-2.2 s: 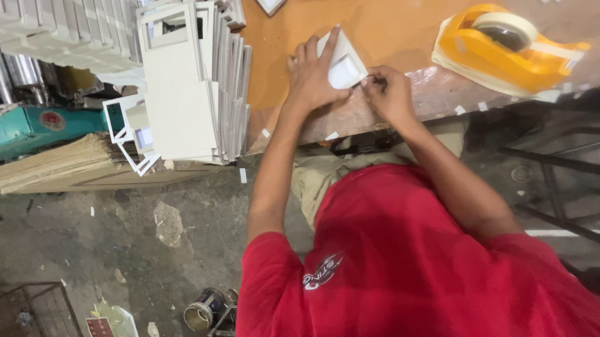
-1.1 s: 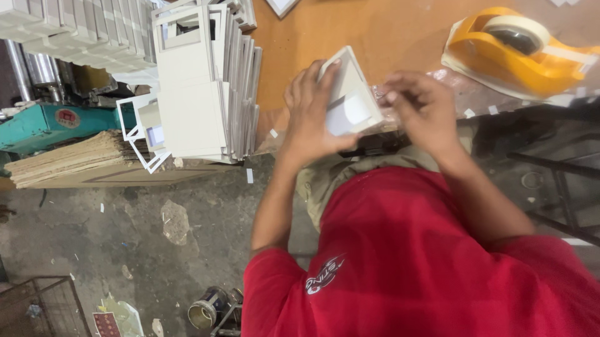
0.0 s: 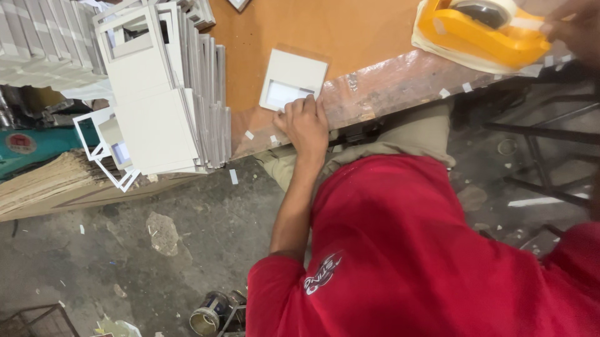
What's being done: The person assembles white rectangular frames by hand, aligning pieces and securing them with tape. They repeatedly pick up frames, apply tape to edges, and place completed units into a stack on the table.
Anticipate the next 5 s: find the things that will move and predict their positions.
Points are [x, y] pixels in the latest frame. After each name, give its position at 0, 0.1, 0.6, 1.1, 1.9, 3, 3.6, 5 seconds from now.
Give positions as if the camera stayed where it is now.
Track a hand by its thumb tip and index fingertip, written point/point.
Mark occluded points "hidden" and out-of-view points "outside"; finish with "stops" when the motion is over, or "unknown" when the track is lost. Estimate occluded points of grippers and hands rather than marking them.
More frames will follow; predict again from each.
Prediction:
white cardboard frame with window: [293, 83] [294, 81] [293, 81] [291, 81] [290, 82] [290, 82] [292, 89] [314, 90]
left hand: [320, 102]/[314, 100] [320, 101]/[313, 98] [318, 101]/[312, 98] [316, 100]/[310, 97] [319, 101]/[312, 98] [318, 100]/[312, 97] [320, 101]/[314, 100] [260, 98]/[250, 83]
right hand: [545, 20]/[545, 13] [548, 21]/[546, 16] [575, 36]/[559, 37] [576, 32]/[584, 30] [329, 84]/[335, 59] [318, 85]/[333, 77] [324, 89]/[327, 78] [468, 25]/[470, 17]

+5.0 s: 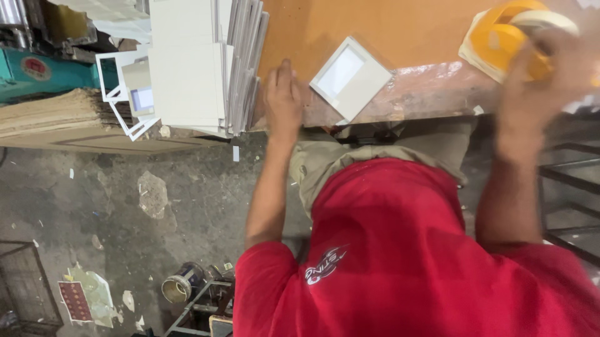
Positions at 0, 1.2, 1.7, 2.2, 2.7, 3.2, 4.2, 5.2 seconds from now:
white cardboard frame with window: [350, 80] [326, 72] [324, 74] [324, 67] [322, 69] [322, 70] [315, 78] [360, 84]
left hand: [294, 74]/[288, 56] [307, 58]/[299, 44] [303, 64]/[292, 54] [337, 102]/[302, 50] [334, 102]/[311, 64] [337, 97]/[307, 65] [339, 107]/[297, 82] [356, 133]/[328, 71]
right hand: [530, 45]/[536, 37] [588, 79]/[599, 66] outside [554, 85]/[571, 83] [343, 89]/[352, 76] [340, 90]/[357, 84] [342, 101]/[349, 83] [371, 95]/[375, 80]

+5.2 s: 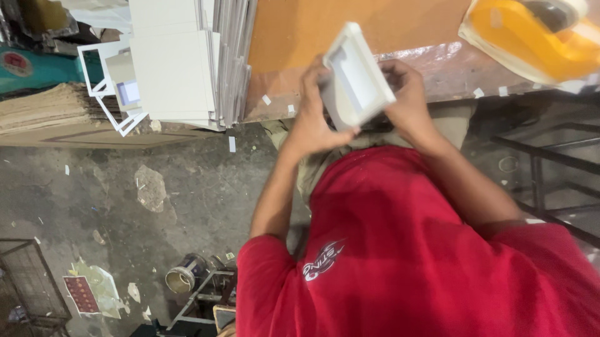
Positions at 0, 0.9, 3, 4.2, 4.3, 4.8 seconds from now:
white cardboard frame with window: [356, 78] [316, 61] [314, 57] [318, 53] [317, 52] [324, 55]
left hand: [353, 128]/[323, 64] [335, 96]/[336, 90] [344, 86]/[340, 81] [345, 85]/[340, 74] [343, 87]/[340, 76] [355, 77]/[353, 73]
right hand: [368, 89]/[372, 73] [590, 58]/outside [587, 59]/outside [582, 72]/outside [566, 75]/outside [368, 71]/[386, 59]

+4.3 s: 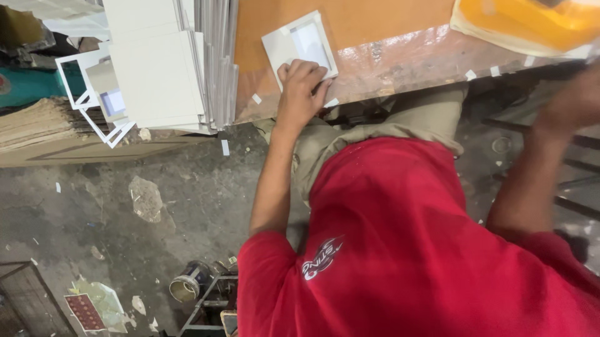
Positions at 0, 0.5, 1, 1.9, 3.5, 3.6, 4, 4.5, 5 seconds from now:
white cardboard frame with window: [300, 51] [307, 53] [308, 51] [308, 56] [296, 29] stops
left hand: [330, 83]/[326, 73] [341, 71]/[338, 68] [342, 70]/[340, 66] [340, 85]/[337, 72] [305, 73]/[302, 68] stops
right hand: [555, 45]/outside [353, 64]/[370, 49] [350, 61]/[370, 56] [353, 77]/[362, 51] unknown

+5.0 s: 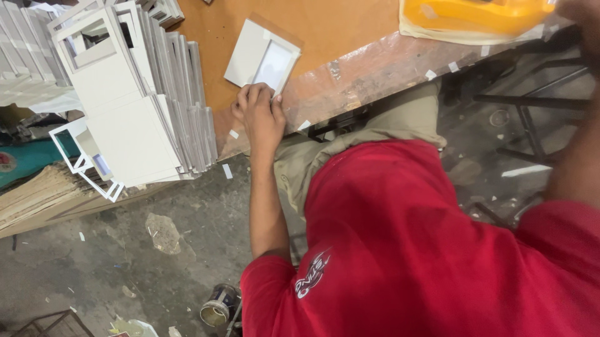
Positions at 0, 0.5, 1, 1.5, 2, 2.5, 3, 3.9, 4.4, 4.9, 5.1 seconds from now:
white cardboard frame with window: [262, 60] [263, 58] [260, 61] [262, 66] [264, 68] [267, 66] [265, 68] [283, 111] [304, 128] [322, 138] [327, 129]
left hand: [278, 99]/[274, 95] [279, 98]/[273, 93] [278, 99]/[272, 93] [281, 99]/[224, 61] [282, 98]/[228, 68] [288, 105]/[228, 70] [285, 104]/[232, 74] [315, 144]/[250, 161] [330, 179]/[262, 168] [315, 167]/[294, 167] [287, 145]/[311, 163]
right hand: [547, 19]/[560, 9] [546, 21]/[562, 10] [549, 21]/[569, 10] [429, 84]/[446, 78] [288, 89]/[299, 72] [292, 88]/[305, 70] [287, 88]/[298, 72] [321, 148]/[320, 128] [337, 173]/[336, 152] [378, 132]/[371, 103] [366, 130]/[365, 102]

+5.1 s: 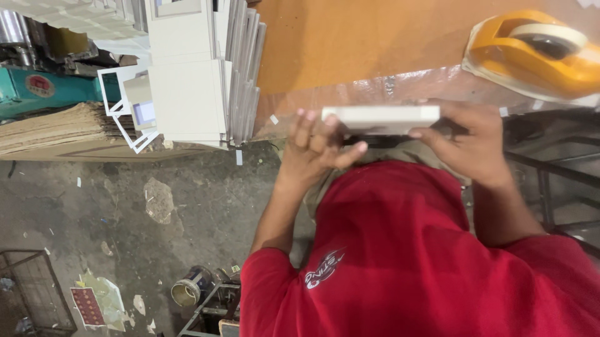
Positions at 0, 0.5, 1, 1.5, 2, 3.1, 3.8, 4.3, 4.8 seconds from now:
white cardboard frame with window: [381, 118] [391, 95] [383, 116] [421, 135] [419, 139] [422, 114] hidden hidden hidden
left hand: [333, 127]/[362, 143] [345, 117]/[335, 92] [349, 114]/[349, 101] [381, 133]/[377, 124] [380, 133]/[377, 126] [414, 170]/[410, 151] [379, 1]/outside unknown
right hand: [418, 127]/[425, 100] [417, 120]/[433, 88] [414, 131]/[425, 85] [458, 148]/[420, 78] [456, 155]/[416, 82] [451, 116]/[420, 69] [399, 90]/[409, 59] [396, 94]/[402, 73] [389, 97]/[394, 73]

